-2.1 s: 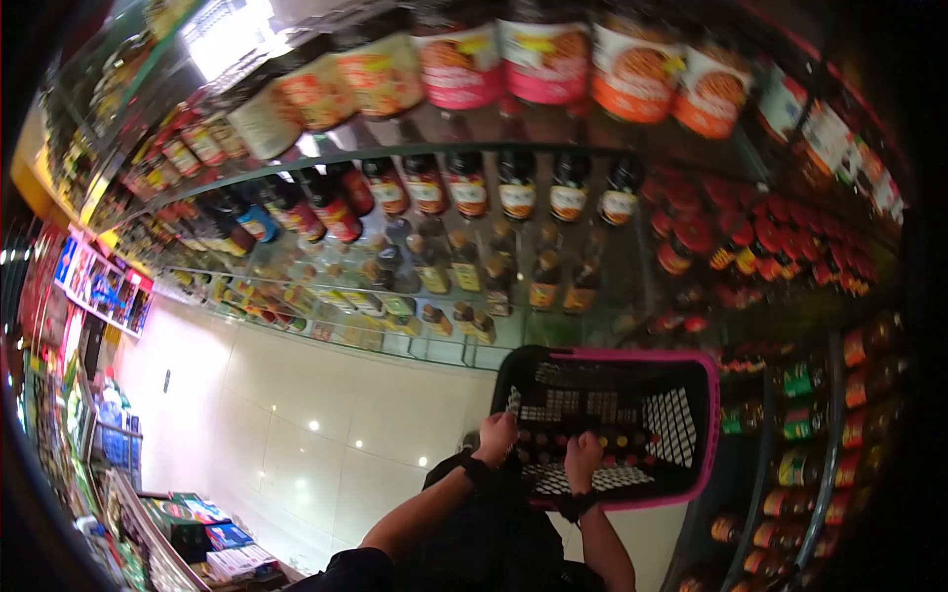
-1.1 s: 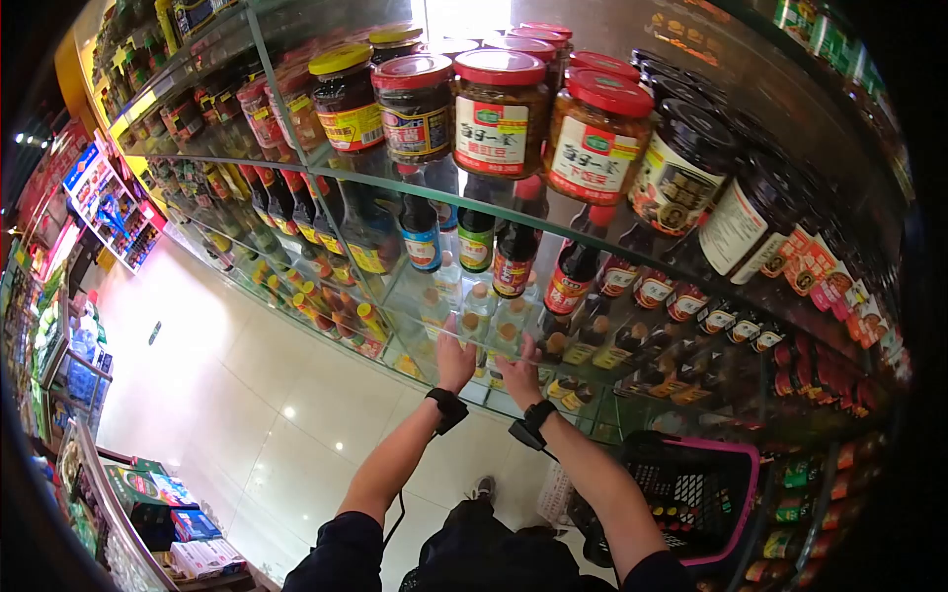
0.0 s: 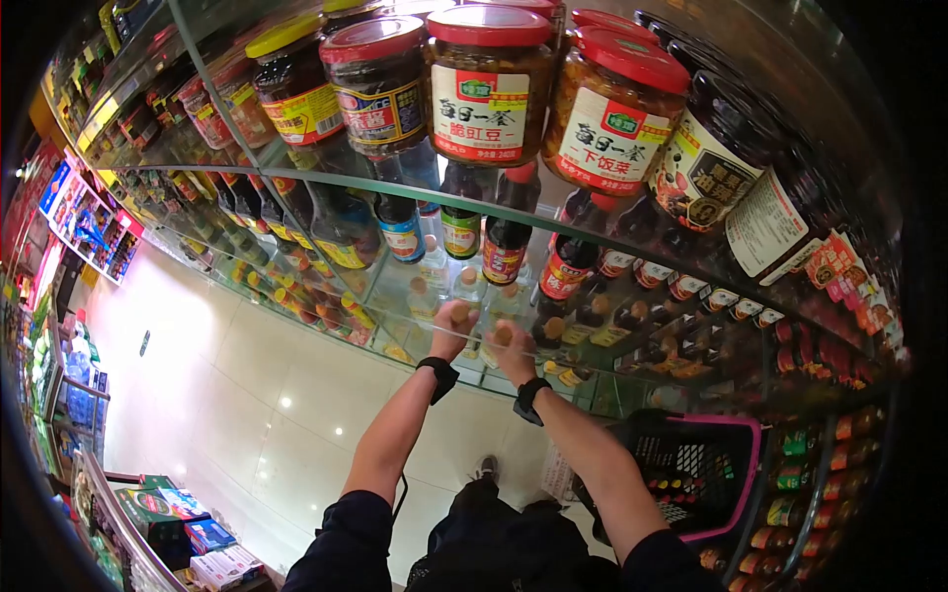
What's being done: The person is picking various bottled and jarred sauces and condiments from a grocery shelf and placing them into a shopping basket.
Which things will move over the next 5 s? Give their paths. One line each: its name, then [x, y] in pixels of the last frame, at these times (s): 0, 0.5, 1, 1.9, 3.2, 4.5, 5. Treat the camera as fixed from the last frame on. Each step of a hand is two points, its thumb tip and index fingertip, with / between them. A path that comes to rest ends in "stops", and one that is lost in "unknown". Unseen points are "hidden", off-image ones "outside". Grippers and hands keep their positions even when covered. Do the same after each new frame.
clear bottle with tan cap and yellow label: [459, 329] [459, 374] [534, 416] [624, 441] [580, 434] [562, 441] [558, 447]
clear bottle with tan cap and yellow label: [496, 348] [511, 401] [578, 442] [684, 453] [625, 435] [617, 440] [609, 437]
left hand: [476, 313]/[467, 308] [476, 359]/[470, 358] [586, 411]/[577, 409] [686, 427]/[674, 421] [630, 416]/[622, 420] [607, 433]/[594, 437] [596, 455]/[593, 444]
right hand: [487, 335]/[500, 325] [516, 386]/[525, 380] [609, 426]/[615, 423] [729, 444]/[728, 445] [649, 423]/[651, 423] [636, 440]/[638, 439] [633, 437]/[633, 439]

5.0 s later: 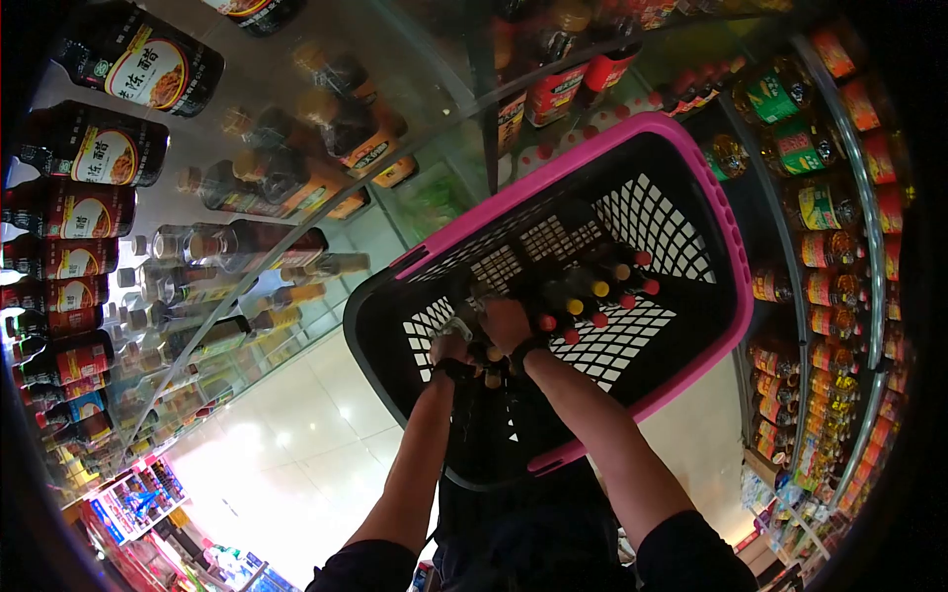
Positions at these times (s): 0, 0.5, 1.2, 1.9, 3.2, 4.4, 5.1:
clear bottle with tan cap and orange label: hidden hidden hidden hidden [150, 410] [152, 422] [193, 492]
dark bottle with tan cap and white back label: [167, 398] [167, 398] [167, 398] [167, 398] [167, 398] [178, 413] [223, 517]
left hand: [467, 351]/[454, 336] [468, 336]/[463, 334] [469, 327]/[459, 319] [409, 435]/[427, 434] [141, 399]/[140, 405] [135, 408]/[143, 407] [160, 472]/[169, 465]
right hand: [482, 312]/[489, 311] [473, 320]/[476, 316] [471, 331]/[479, 322] [546, 383]/[551, 364] [245, 470]/[237, 462] [162, 401]/[167, 389] [182, 491]/[191, 484]

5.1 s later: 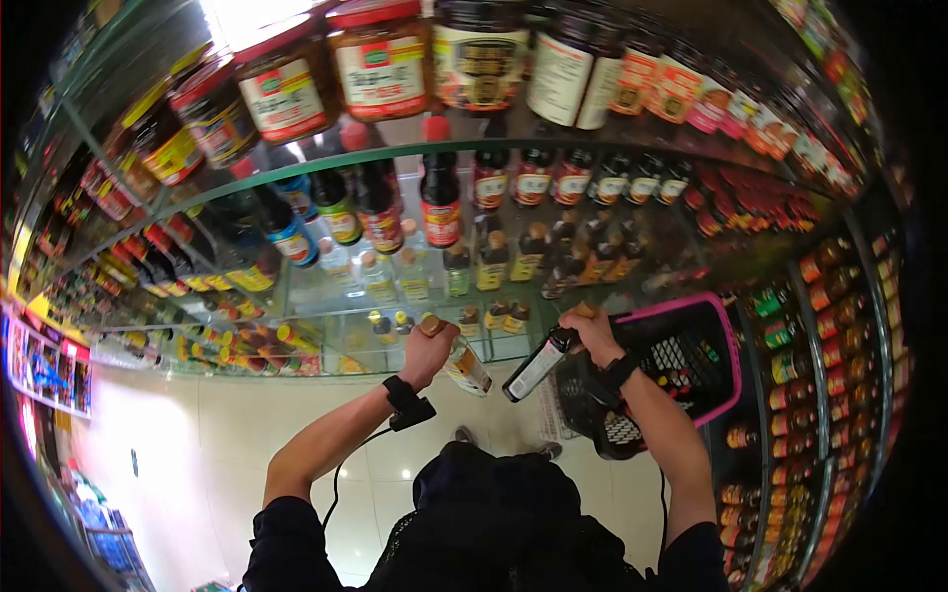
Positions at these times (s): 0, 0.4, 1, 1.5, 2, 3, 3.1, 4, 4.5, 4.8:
clear bottle with tan cap and orange label: [461, 361] [577, 355] [671, 344] [649, 334] [629, 342] [618, 350] [620, 349] [613, 351] [616, 350] [620, 347]
dark bottle with tan cap and white back label: [539, 364] [663, 348] [709, 340] [689, 326] [659, 339] [642, 338] stops
left hand: [452, 324]/[451, 328] [580, 305]/[568, 325] [670, 318]/[663, 322] [659, 326]/[652, 321] [636, 336]/[629, 327] [626, 355]/[624, 342] [627, 354]/[625, 341] [619, 360]/[612, 342] stops
right hand: [566, 313]/[565, 315] [684, 312]/[684, 313] [710, 325]/[711, 322] [682, 332]/[682, 322] [650, 343]/[648, 335] [632, 349]/[631, 339] stops

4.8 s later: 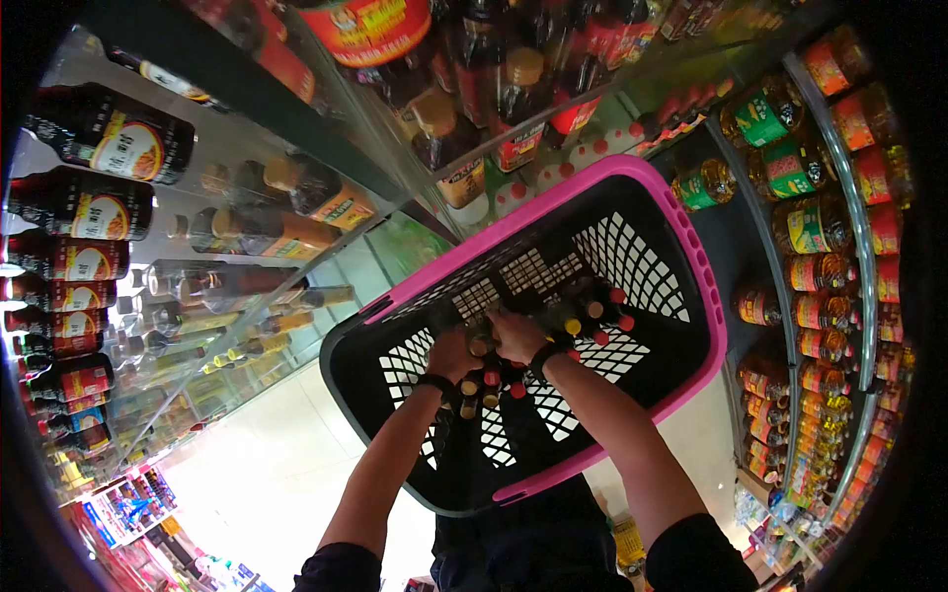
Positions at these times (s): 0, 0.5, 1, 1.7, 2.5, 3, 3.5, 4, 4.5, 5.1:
clear bottle with tan cap and orange label: [477, 339] [484, 392] hidden hidden hidden hidden hidden hidden hidden hidden
dark bottle with tan cap and white back label: [499, 320] [512, 380] hidden hidden hidden hidden hidden hidden hidden hidden
clear bottle with tan cap and yellow label: hidden hidden hidden [178, 354] [178, 354] [178, 359] [185, 377] [231, 438] [242, 452] [403, 439]
clear bottle with tan cap and yellow label: hidden hidden hidden [177, 361] [177, 361] [177, 362] [205, 382] [259, 443] [323, 456] [552, 374]
left hand: [480, 360]/[466, 332] [509, 402]/[480, 383] [383, 481]/[392, 470] [197, 462]/[196, 454] [122, 406]/[116, 395] [126, 387]/[122, 383] [129, 402]/[129, 402] [165, 466]/[167, 464] [165, 502]/[165, 497] [311, 545]/[316, 536]
right hand: [500, 339]/[491, 310] [546, 363]/[548, 345] [497, 478]/[497, 471] [294, 513]/[290, 508] [151, 425]/[132, 405] [123, 400]/[117, 384] [142, 410]/[145, 410] [188, 464]/[188, 465] [221, 498]/[228, 503] [553, 449]/[564, 447]

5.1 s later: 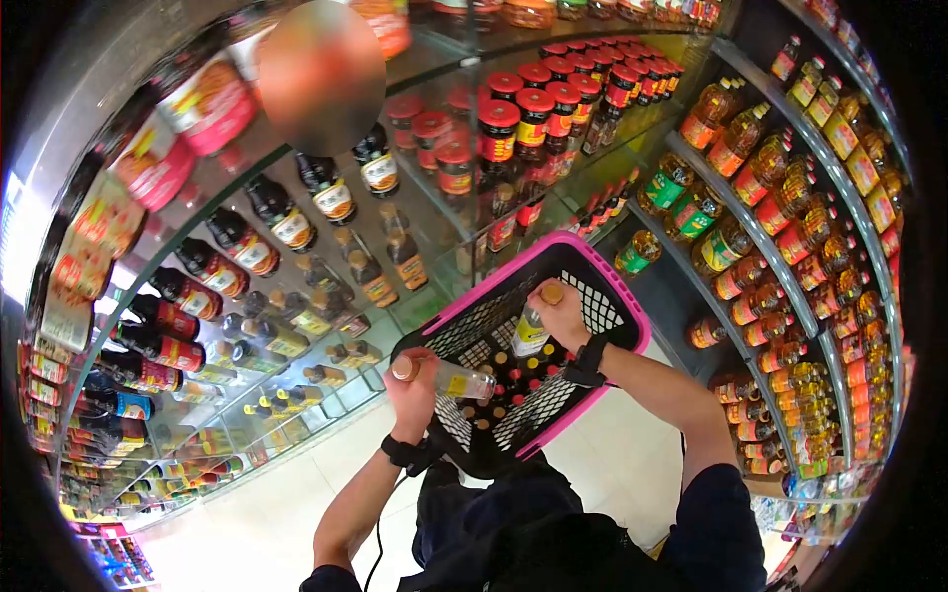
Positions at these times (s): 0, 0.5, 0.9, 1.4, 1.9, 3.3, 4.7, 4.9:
clear bottle with tan cap and yellow label: [452, 380] [501, 326] [503, 324] [493, 331] [494, 336] [505, 329] [500, 351] [503, 346]
clear bottle with tan cap and yellow label: [533, 324] [564, 289] [551, 284] [527, 300] [520, 315] [536, 312] [520, 332] [522, 331]
left hand: [431, 358]/[434, 353] [500, 285]/[498, 286] [511, 282]/[509, 291] [504, 292]/[501, 301] [507, 297]/[505, 304] [523, 300]/[512, 301] [523, 332]/[511, 329] [522, 331]/[514, 331]
right hand: [532, 293]/[537, 295] [575, 253]/[578, 252] [557, 252]/[562, 249] [532, 276]/[537, 270] [523, 298]/[523, 286] [545, 294]/[543, 287] [531, 322]/[520, 309] [534, 321]/[526, 308]

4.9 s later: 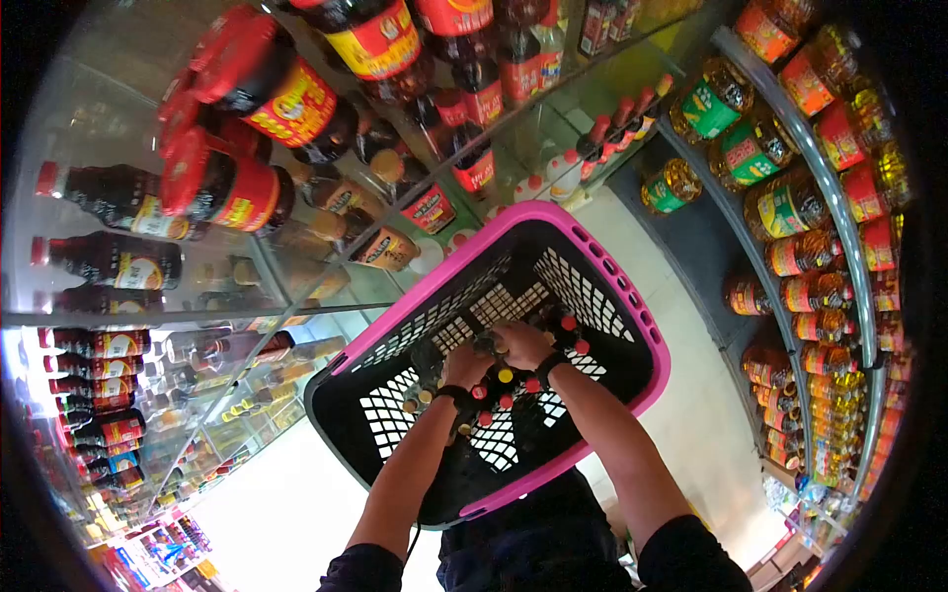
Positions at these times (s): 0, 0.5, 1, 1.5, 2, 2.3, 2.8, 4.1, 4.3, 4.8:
dark bottle with red cap and magenta label: hidden hidden [124, 447] [124, 447] [124, 447] [124, 447] [124, 447] [149, 460] [168, 472] [290, 506]
dark bottle with red cap and red label: hidden hidden [125, 437] [125, 437] [125, 437] [125, 437] [125, 437] [174, 490] [211, 516] [467, 551]
left hand: [487, 359]/[478, 354] [447, 426]/[455, 429] [380, 509]/[389, 507] [331, 539]/[336, 533] [316, 542]/[320, 537] [258, 525]/[264, 520] [95, 492]/[93, 488] [91, 496]/[93, 488] [99, 508]/[104, 504] [186, 579]/[193, 572]
right hand: [503, 349]/[494, 327] [564, 368]/[566, 349] [509, 520]/[516, 508] [429, 547]/[425, 539] [396, 545]/[396, 523] [402, 532]/[406, 517] [136, 526]/[119, 514] [109, 526]/[112, 517] [134, 560]/[140, 550] outside

